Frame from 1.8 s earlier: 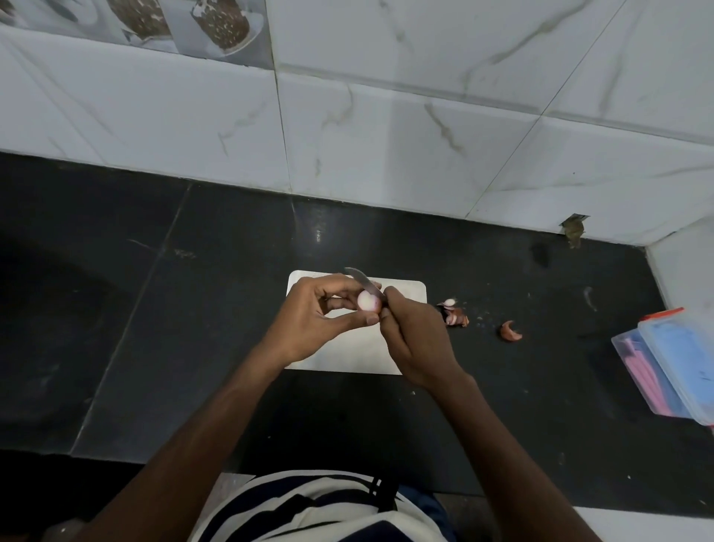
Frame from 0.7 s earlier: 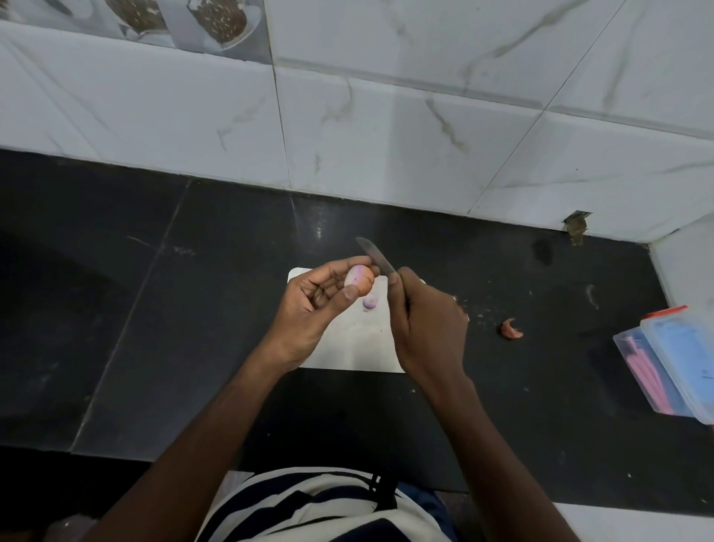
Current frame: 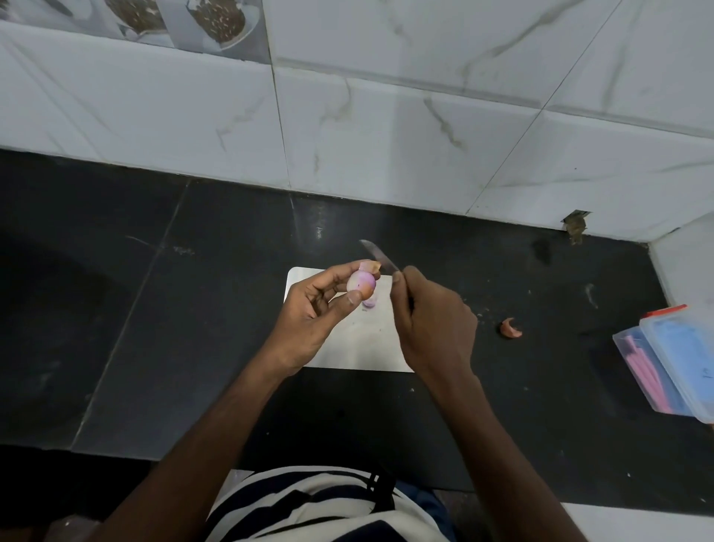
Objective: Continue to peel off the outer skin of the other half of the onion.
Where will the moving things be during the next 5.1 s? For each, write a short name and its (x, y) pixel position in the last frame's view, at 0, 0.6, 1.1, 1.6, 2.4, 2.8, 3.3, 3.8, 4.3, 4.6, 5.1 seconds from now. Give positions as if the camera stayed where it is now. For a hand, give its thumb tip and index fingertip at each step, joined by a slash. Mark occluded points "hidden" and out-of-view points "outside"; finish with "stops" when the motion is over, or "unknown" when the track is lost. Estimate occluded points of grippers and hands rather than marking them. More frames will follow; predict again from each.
onion half: (360, 285) (356, 292) (331, 322) (346, 316) (411, 303) (416, 313) (418, 309) (429, 324) (419, 333) (415, 342) (406, 335)
yellow-handled knife: (394, 270) (417, 293) (349, 315) (363, 344) stops
curled piece of onion skin: (510, 329) (510, 329) (510, 329) (510, 329) (510, 329) (510, 329) hidden hidden hidden hidden (455, 275)
left hand: (360, 291)/(365, 264) (356, 296)/(357, 275) (336, 318)/(329, 314) (341, 314)/(336, 313) (373, 300)/(377, 288) (400, 310)/(399, 303) (404, 313)/(403, 302) (412, 317)/(412, 316) (417, 329)/(418, 323) (414, 336)/(414, 329) (406, 330)/(401, 319)
right hand: (402, 276)/(404, 302) (416, 299)/(415, 305) (353, 322)/(358, 315) (355, 318)/(354, 303) (411, 313)/(413, 293) (417, 319)/(417, 299) (418, 315)/(419, 298) (429, 328)/(432, 316) (434, 367)/(449, 325) (487, 431)/(495, 410) (457, 281)/(455, 275)

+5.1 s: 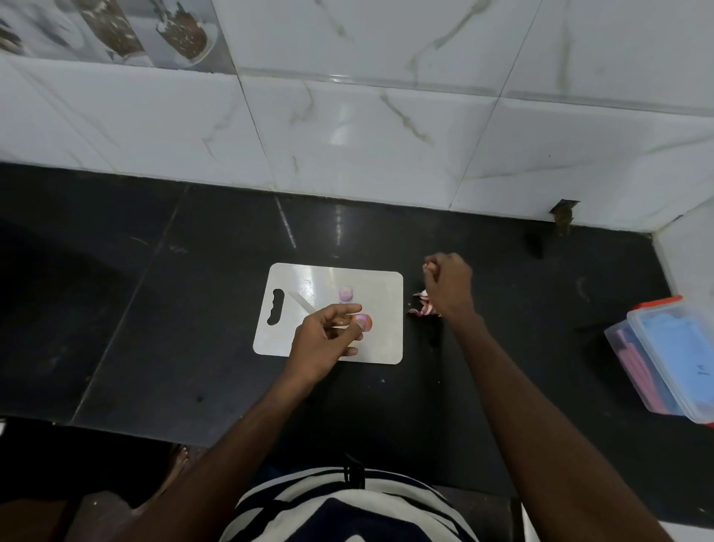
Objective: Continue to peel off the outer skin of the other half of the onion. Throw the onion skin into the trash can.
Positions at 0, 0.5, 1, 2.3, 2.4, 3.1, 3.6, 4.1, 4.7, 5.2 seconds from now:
onion half: (363, 323) (363, 306) (378, 303) (373, 291) (372, 288) (371, 290) (379, 287) (375, 291) (400, 303) (431, 340)
curled piece of onion skin: (430, 268) (421, 275) (412, 282) stops
left hand: (361, 318)/(360, 308) (362, 301)/(358, 294) (352, 290)/(359, 279) (364, 305)/(358, 260) (370, 308)/(361, 267) (352, 288)/(354, 270) (354, 291)/(353, 290) (357, 290)/(344, 276) (356, 294)/(363, 290) (406, 260)/(404, 291)
right hand: (431, 274)/(430, 268) (402, 274)/(400, 256) (380, 309)/(378, 289) (380, 285)/(371, 275) (379, 283)/(370, 274) (379, 289)/(376, 284) (384, 284)/(374, 283) (379, 288)/(367, 285) (403, 300)/(398, 299) (432, 337)/(430, 335)

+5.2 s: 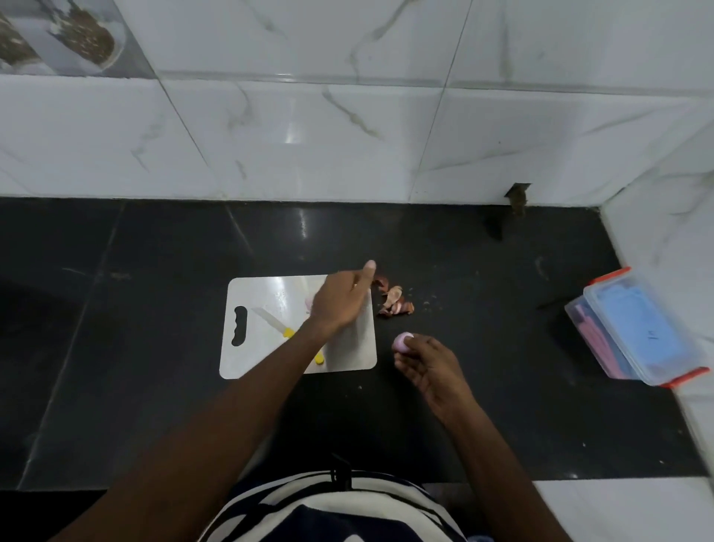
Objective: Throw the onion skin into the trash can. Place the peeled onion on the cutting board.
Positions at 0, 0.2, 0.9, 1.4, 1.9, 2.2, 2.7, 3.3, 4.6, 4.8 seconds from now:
onion half: (403, 342) (367, 328) (330, 303) stops
pile of onion skins: (394, 302) (394, 302) (394, 302) (385, 298) (400, 321) (439, 363) outside outside hidden hidden
left hand: (369, 263)/(371, 295) (302, 301)/(297, 295) (303, 303)/(297, 286) (362, 311)/(370, 299) (363, 331)/(371, 322) (380, 335)/(387, 325) (503, 540)/(528, 524) outside (517, 448)/(522, 389) (398, 363)/(387, 308)
right hand: (403, 340)/(401, 338) (362, 331)/(365, 322) (325, 311)/(335, 287) (378, 319)/(379, 269) (400, 320)/(396, 320) (438, 356)/(439, 352) outside outside (529, 464)/(573, 443) (422, 389)/(445, 354)

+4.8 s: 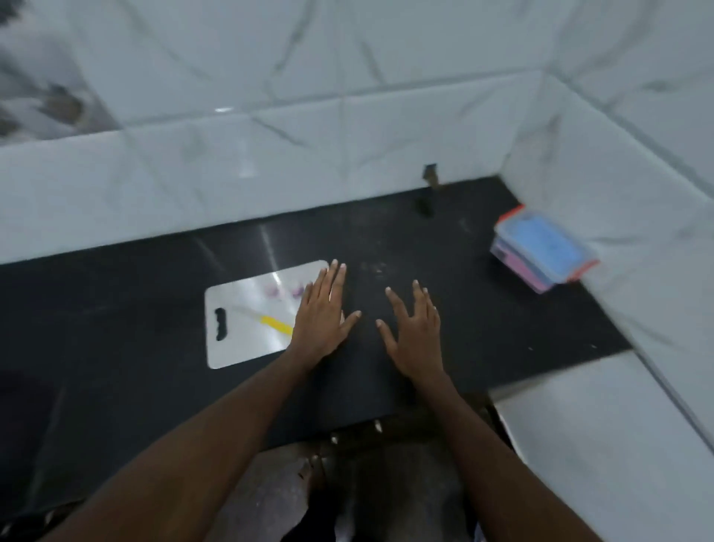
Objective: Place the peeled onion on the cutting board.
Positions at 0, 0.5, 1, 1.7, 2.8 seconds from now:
onion half: (298, 291) (298, 291) (285, 297) stops
onion half: (271, 292) (271, 292) (262, 301) stops
yellow-handled knife: (266, 320) (266, 320) (266, 320) (273, 326) (364, 280)
left hand: (358, 311)/(339, 267) (254, 304)/(251, 281) (257, 303)/(257, 295) (238, 290)/(242, 284) (263, 302)/(263, 298)
right hand: (380, 322)/(392, 290) (288, 300)/(291, 274) (283, 300)/(272, 277) (290, 332)/(288, 327) (283, 300)/(276, 294)

